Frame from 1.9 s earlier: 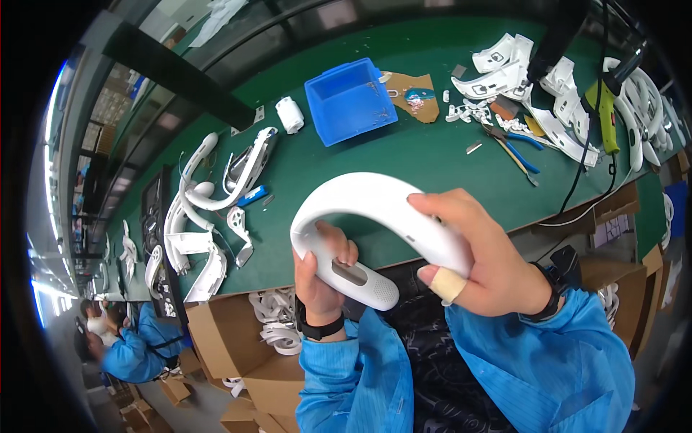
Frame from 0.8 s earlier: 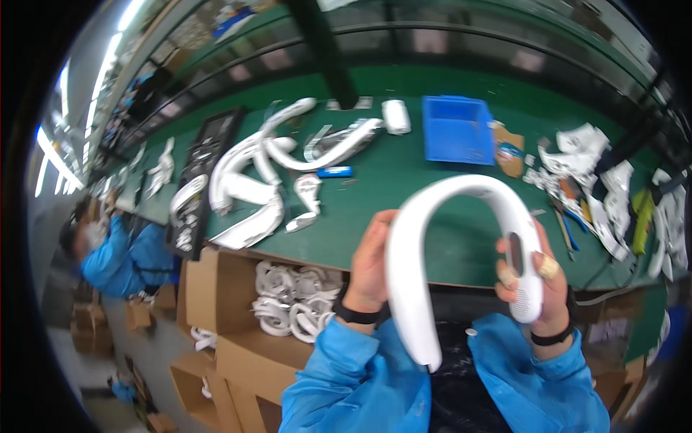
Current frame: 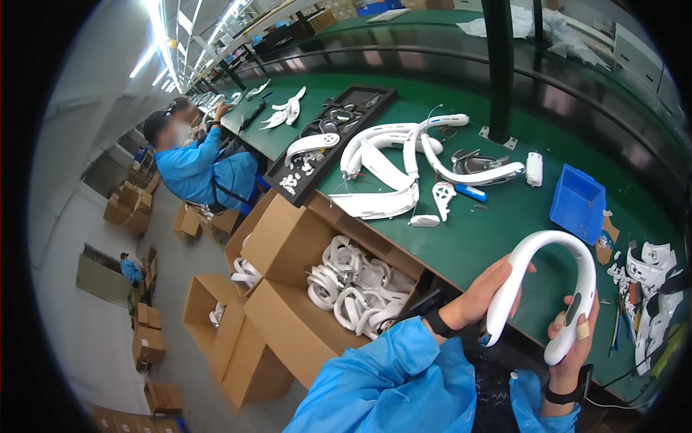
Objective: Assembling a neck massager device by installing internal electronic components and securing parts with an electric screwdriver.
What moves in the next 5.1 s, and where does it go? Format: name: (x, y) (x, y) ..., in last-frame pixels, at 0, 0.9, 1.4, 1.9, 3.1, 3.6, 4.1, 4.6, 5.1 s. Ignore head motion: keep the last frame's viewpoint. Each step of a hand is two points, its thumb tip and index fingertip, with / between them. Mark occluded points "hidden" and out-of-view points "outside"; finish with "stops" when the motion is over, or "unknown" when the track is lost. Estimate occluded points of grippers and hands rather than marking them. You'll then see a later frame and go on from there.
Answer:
white U-shaped neck massager: (549, 238) (550, 234) (553, 240) (537, 260) hidden outside outside outside outside
left hand: (507, 258)/(533, 268) (512, 260)/(533, 266) (513, 271)/(536, 268) (491, 290)/(495, 259) (555, 363)/(558, 364) (530, 355)/(531, 353) (493, 199)/(474, 179) (513, 244)/(508, 225) (518, 252)/(515, 232)
right hand: (587, 311)/(592, 285) (584, 306)/(591, 279) (586, 311)/(590, 282) (561, 381)/(592, 297) unknown

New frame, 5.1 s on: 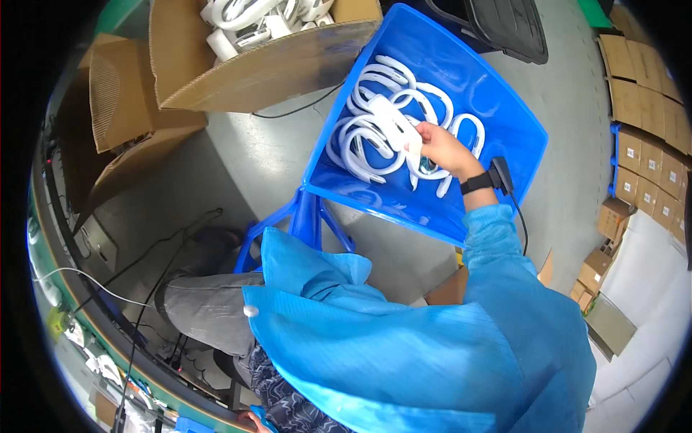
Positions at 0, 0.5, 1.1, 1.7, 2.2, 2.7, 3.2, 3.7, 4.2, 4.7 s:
white U-shaped neck massager: (395, 124) (391, 131) (400, 103) hidden hidden hidden hidden hidden hidden hidden
white U-shaped neck massager: hidden hidden hidden hidden hidden hidden hidden hidden (358, 406) outside
left hand: (235, 414)/(233, 413) (238, 413)/(234, 412) (245, 432)/(243, 426) (250, 432)/(244, 421) (319, 398)/(315, 391) (368, 345)/(367, 340) (363, 346)/(371, 340) (358, 359)/(358, 354) (340, 402)/(346, 398) outside
right hand: (406, 147)/(407, 140) (414, 156)/(412, 142) (396, 122)/(398, 118) (315, 218)/(329, 209) outside (288, 430)/outside (281, 428)/outside (281, 428)/outside (281, 426)/outside outside

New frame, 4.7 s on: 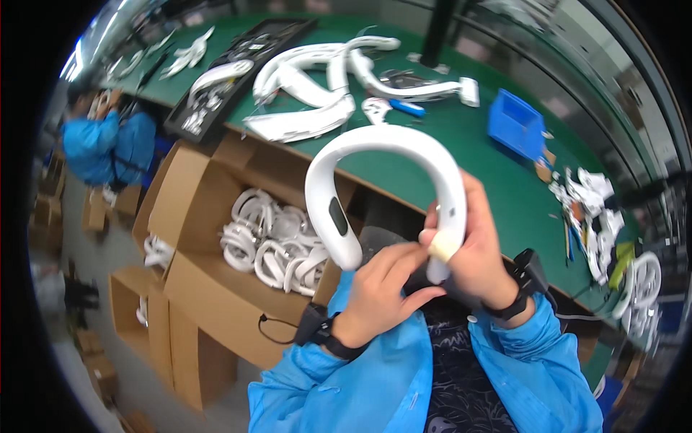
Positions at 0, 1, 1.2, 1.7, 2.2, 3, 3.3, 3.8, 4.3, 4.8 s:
white U-shaped neck massager: (381, 139) (524, 188) (545, 139) (558, 135) (469, 153) (456, 216) (462, 225) (443, 207) (450, 233) (428, 193)
left hand: (428, 283)/(422, 255) (534, 187)/(532, 179) (484, 164)/(494, 157) (481, 180)/(469, 152) (519, 179)/(501, 148) (508, 188)/(491, 170) (506, 194)/(485, 174) (500, 186)/(481, 167) (491, 195)/(480, 175) (494, 183)/(473, 161)
right hand: (423, 240)/(441, 173) (544, 220)/(517, 199) (576, 215)/(548, 192) (587, 225)/(562, 182) (530, 243)/(499, 203) (505, 260)/(510, 252) (498, 258)/(504, 259) (501, 258)/(506, 247) (496, 257)/(501, 257) (501, 248)/(510, 239)

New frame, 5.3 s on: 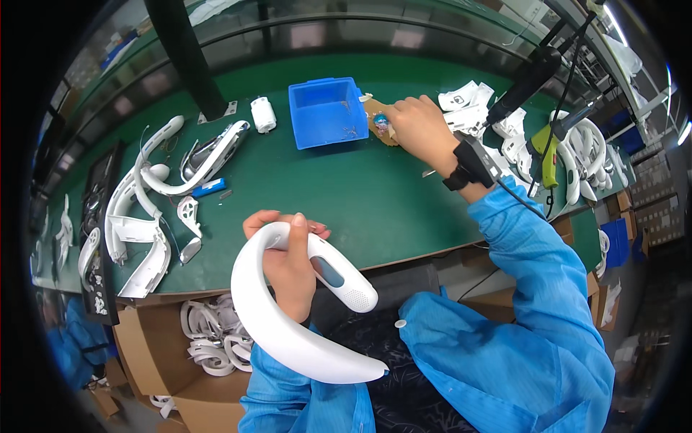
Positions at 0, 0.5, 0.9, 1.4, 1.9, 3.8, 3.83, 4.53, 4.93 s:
white U-shaped neck massager: (254, 281) (259, 283) (233, 285) (213, 264) (279, 241) (349, 208) (351, 209) (350, 221) (346, 226)
black electric screwdriver: (527, 83) (527, 83) (527, 83) (527, 83) (527, 83) (451, 109) (449, 114) (427, 185) (421, 198)
left hand: (299, 218)/(277, 212) (304, 217)/(281, 210) (291, 215)/(276, 213) (284, 214)/(293, 204) (305, 246)/(303, 205) (358, 154)/(343, 137) (358, 154)/(344, 137) (358, 153)/(340, 129) (360, 159)/(343, 125)
right hand: (394, 125)/(395, 120) (391, 123)/(392, 118) (402, 132)/(391, 135) (354, 281)/(334, 289) (377, 256)/(343, 291) (547, 42)/(442, 14) (549, 43)/(440, 13) (511, 211)/(384, 146) (479, 235)/(382, 178)

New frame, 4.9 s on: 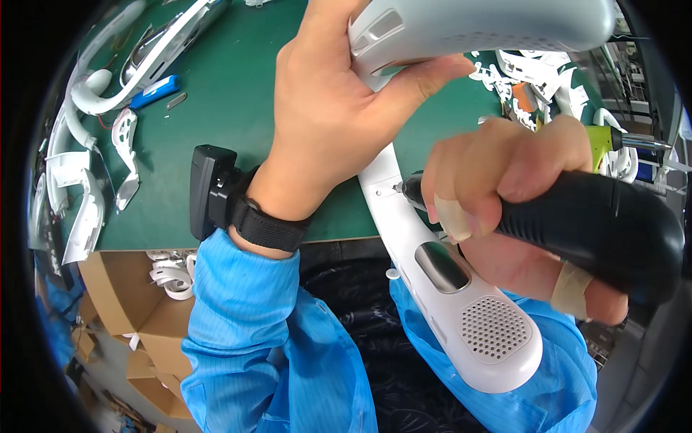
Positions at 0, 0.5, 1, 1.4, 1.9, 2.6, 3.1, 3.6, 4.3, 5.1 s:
white U-shaped neck massager: (383, 179) (378, 172) (398, 172) (389, 140) (361, 99) (393, 159) (389, 162) (391, 165) (401, 151) (401, 132)
black electric screwdriver: (562, 216) (561, 202) (671, 122) hidden (671, 131) (584, 192) (565, 225) (565, 220) (649, 136) (647, 103)
left hand: (439, 74)/(429, 8) (433, 64)/outside (436, 96)/(427, 47) (427, 46)/(413, 17) outside (470, 57)/(462, 27) (468, 60)/(456, 20) (470, 63)/(459, 19) (472, 59)/(461, 30) (442, 51)/(434, 33)
right hand: (620, 345)/(538, 160) (638, 321)/(555, 169) unknown

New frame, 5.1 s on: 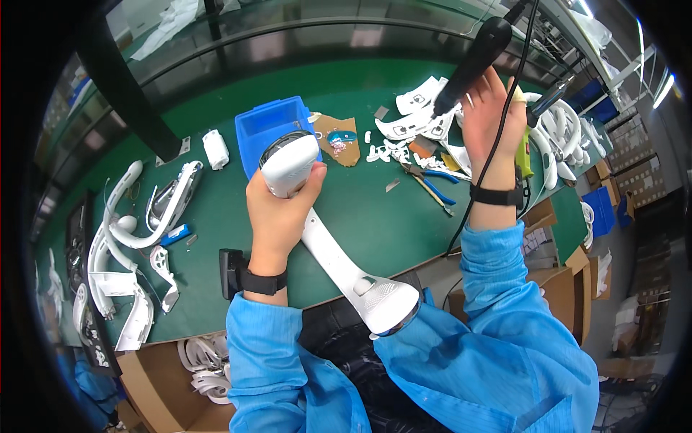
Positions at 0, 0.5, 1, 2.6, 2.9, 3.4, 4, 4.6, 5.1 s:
white U-shaped neck massager: (316, 233) (338, 291) (404, 339) (381, 308) (389, 292) (332, 236) (365, 266) (307, 232) (236, 248)
left hand: (318, 172)/(309, 162) (307, 208)/(291, 195) (365, 363)/(365, 351) (357, 388)/(332, 361) (355, 362)/(335, 346) (310, 316)/(286, 305) (325, 351)/(314, 328) (302, 320)/(279, 295) (258, 353)/(241, 308)
right hand: (517, 82)/(483, 63) (467, 262)/(448, 226) (363, 353)/(321, 320) (378, 347)/(350, 328) (374, 333)/(356, 322) (369, 295)/(348, 267) (387, 333)/(357, 305) (381, 312)/(362, 291) (375, 324)/(350, 308)

